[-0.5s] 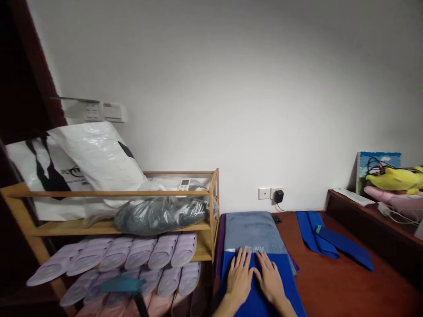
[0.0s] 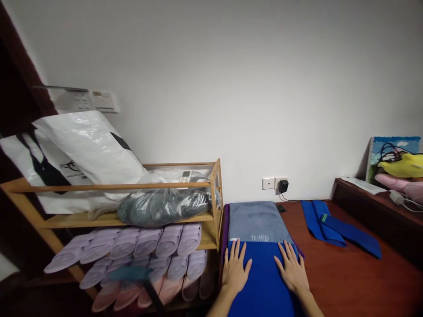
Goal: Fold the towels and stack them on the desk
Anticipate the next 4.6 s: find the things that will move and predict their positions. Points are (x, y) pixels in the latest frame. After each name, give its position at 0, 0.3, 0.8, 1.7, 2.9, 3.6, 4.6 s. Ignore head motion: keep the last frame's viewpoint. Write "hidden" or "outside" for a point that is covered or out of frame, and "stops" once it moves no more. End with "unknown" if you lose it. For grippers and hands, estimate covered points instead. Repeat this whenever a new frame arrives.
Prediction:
bright blue towel: (263, 280) (263, 280) (265, 282) (267, 304) (268, 298) (271, 295) (271, 293)
grey-blue towel: (257, 223) (257, 223) (257, 228) (262, 252) (259, 239) stops
purple towel: (225, 233) (225, 233) (224, 238) (221, 257) (220, 247) stops

